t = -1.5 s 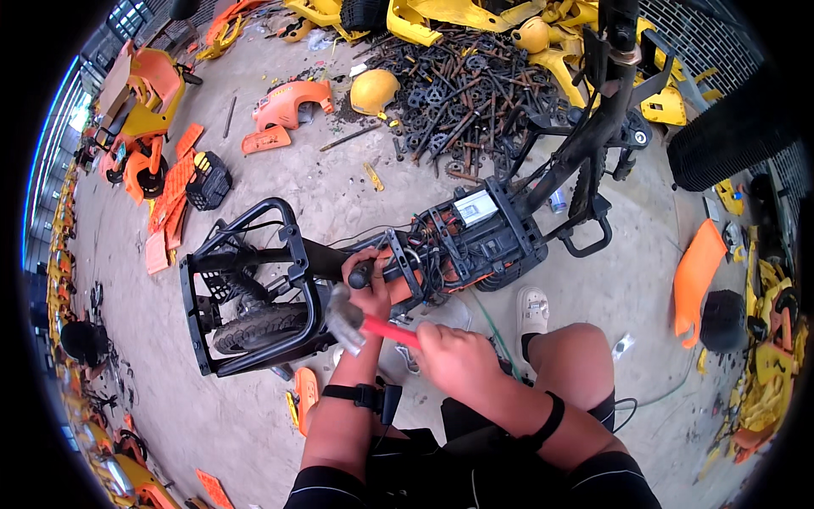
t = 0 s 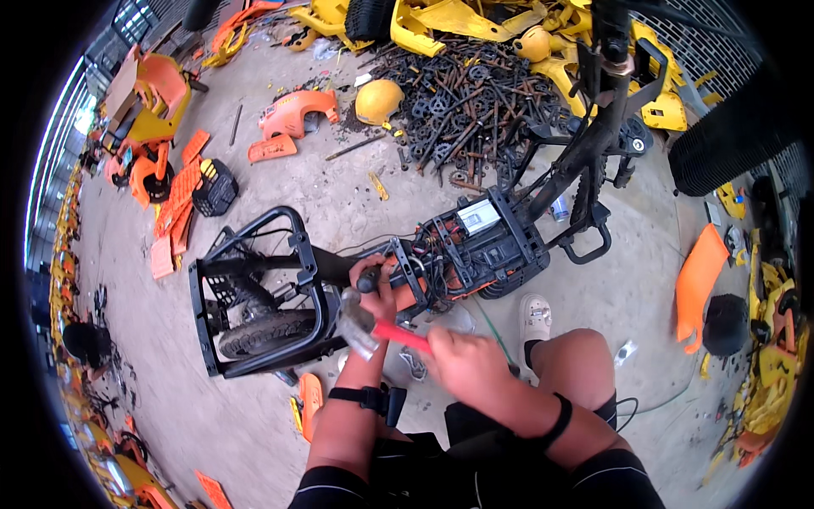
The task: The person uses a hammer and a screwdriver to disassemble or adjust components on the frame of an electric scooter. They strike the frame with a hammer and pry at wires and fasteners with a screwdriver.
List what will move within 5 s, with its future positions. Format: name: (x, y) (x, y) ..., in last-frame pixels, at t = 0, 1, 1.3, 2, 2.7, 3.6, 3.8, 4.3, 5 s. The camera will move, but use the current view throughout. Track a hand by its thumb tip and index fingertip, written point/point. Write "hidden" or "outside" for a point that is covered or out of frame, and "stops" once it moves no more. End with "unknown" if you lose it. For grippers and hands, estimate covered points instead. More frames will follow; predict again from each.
red-handled claw hammer: (397, 335) (394, 356) (410, 377) (420, 330) (490, 240) (391, 206) stops
long black-handled screwdriver: (370, 277) (367, 283) (368, 275) (366, 273) (425, 287) (404, 230) (401, 229) (397, 226) (393, 221)
left hand: (385, 266)/(373, 262) (383, 272)/(372, 265) (386, 267)/(375, 260) (384, 264)/(372, 258) (436, 297)/(432, 271) (438, 251)/(438, 229) (436, 249)/(436, 228) (436, 245)/(434, 222) (433, 240)/(430, 216)
right hand: (428, 357)/(441, 350) (417, 371)/(443, 367) (423, 368)/(442, 362) (431, 348)/(451, 339) (490, 252)/(500, 241) (404, 233)/(422, 226) (401, 231)/(419, 224) (396, 225)/(415, 218) (392, 219)/(408, 213)

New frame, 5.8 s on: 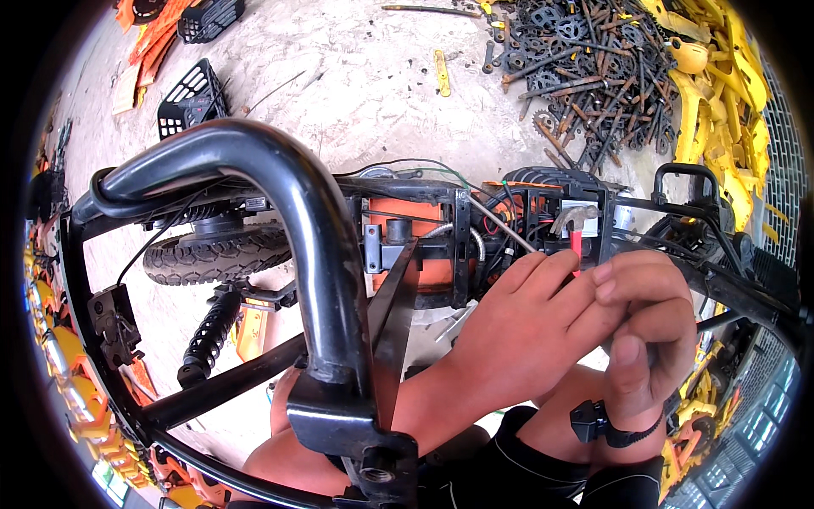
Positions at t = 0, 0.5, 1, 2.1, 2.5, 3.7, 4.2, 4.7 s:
long black-handled screwdriver: (544, 261) (543, 258) (573, 248) (452, 156) (528, 207) (515, 318) (526, 313) (525, 311)
left hand: (584, 329)/(605, 298) (583, 328)/(603, 297) (567, 296)/(554, 219) (441, 391)/(435, 352) (476, 379)/(468, 354) (470, 349)/(468, 328) (491, 351)/(487, 330) (486, 351)/(481, 330)
right hand: (613, 348)/(625, 329) (608, 346)/(624, 326) (627, 244)/(642, 223) (342, 57)/(334, 64) (535, 107)/(514, 93) (518, 369)/(521, 332) (524, 364)/(539, 324) (527, 365)/(542, 320)

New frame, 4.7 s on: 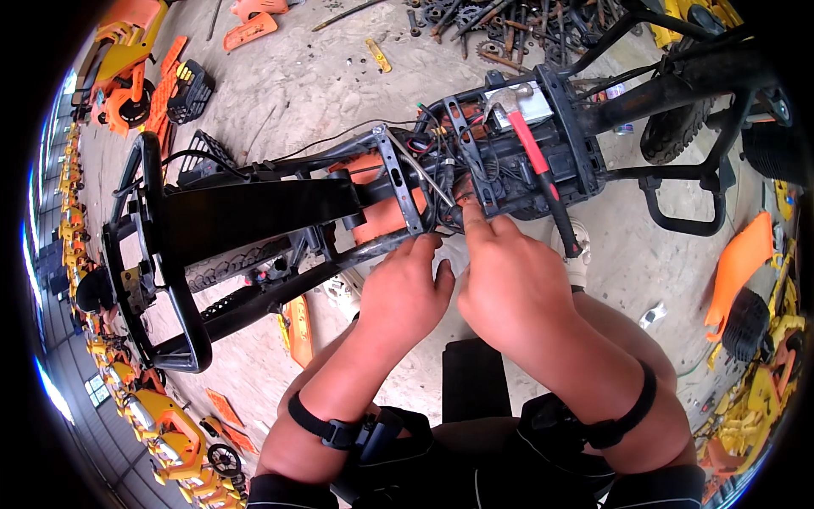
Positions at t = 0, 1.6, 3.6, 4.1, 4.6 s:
long black-handled screwdriver: (448, 202) (355, 196) (485, 173) (474, 186) (442, 194)
left hand: (444, 267)/(433, 247) (180, 297)/(209, 325) unknown
right hand: (481, 267)/(479, 208) (392, 230)/(394, 214) (528, 218)/(540, 184) (520, 233)/(530, 199) (484, 247)/(475, 205)

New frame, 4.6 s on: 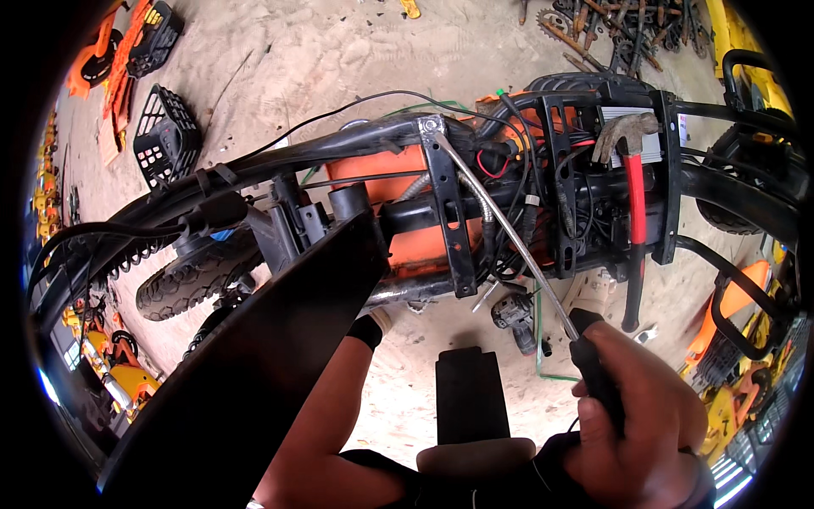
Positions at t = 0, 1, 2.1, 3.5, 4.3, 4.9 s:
red-handled claw hammer: (637, 216) (637, 216) (730, 413) (564, 444) (586, 502) (589, 493)
long black-handled screwdriver: (544, 286) (509, 385) (502, 399) (503, 388) (510, 387) (488, 386)
right hand: (597, 396)/(606, 342) (505, 410)/(500, 352) (623, 491)/(618, 471) (536, 469)/(553, 466) (553, 489)/(563, 487) (549, 479)/(565, 479)

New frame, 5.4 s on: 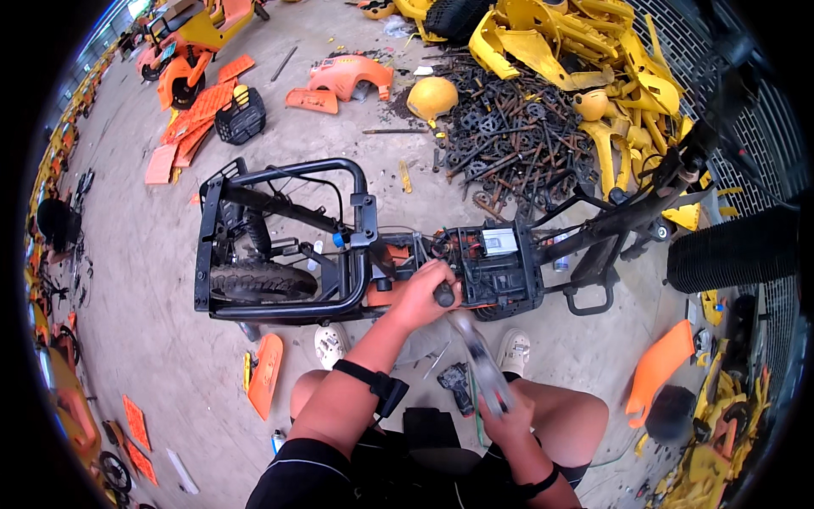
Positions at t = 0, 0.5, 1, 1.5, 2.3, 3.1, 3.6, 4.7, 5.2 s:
red-handled claw hammer: (486, 378) (486, 370) (526, 431) (487, 398) (484, 364) (518, 387) (516, 394) (481, 355) (521, 379)
right hand: (478, 396)/(492, 396) (474, 394)/(485, 396) (480, 397)/(491, 397) (471, 402)/(485, 401) (470, 387)/(484, 392) (490, 393)/(492, 397) (481, 382)/(491, 381) (479, 382)/(490, 381) (502, 387)/(503, 386)

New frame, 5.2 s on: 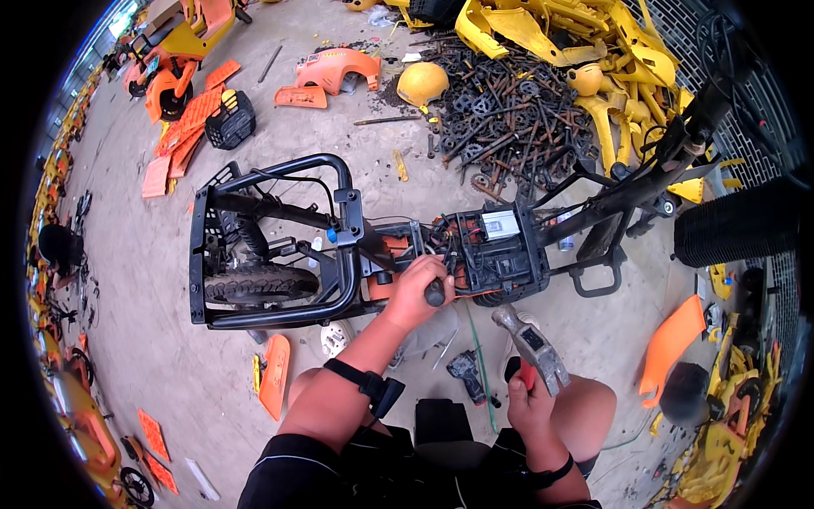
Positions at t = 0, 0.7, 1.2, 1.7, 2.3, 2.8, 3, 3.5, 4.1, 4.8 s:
red-handled claw hammer: (528, 369) (516, 376) (477, 353) (534, 402) (519, 422) (497, 363) (486, 348) (532, 419) (501, 374) (493, 356)
right hand: (507, 378)/(509, 376) (491, 386)/(502, 381) (467, 379)/(480, 371) (500, 387)/(509, 384) (490, 392)/(501, 391) (485, 380)/(496, 377) (484, 373)/(494, 370) (494, 381)/(502, 382) (489, 373)/(499, 376) (482, 376)/(491, 372)

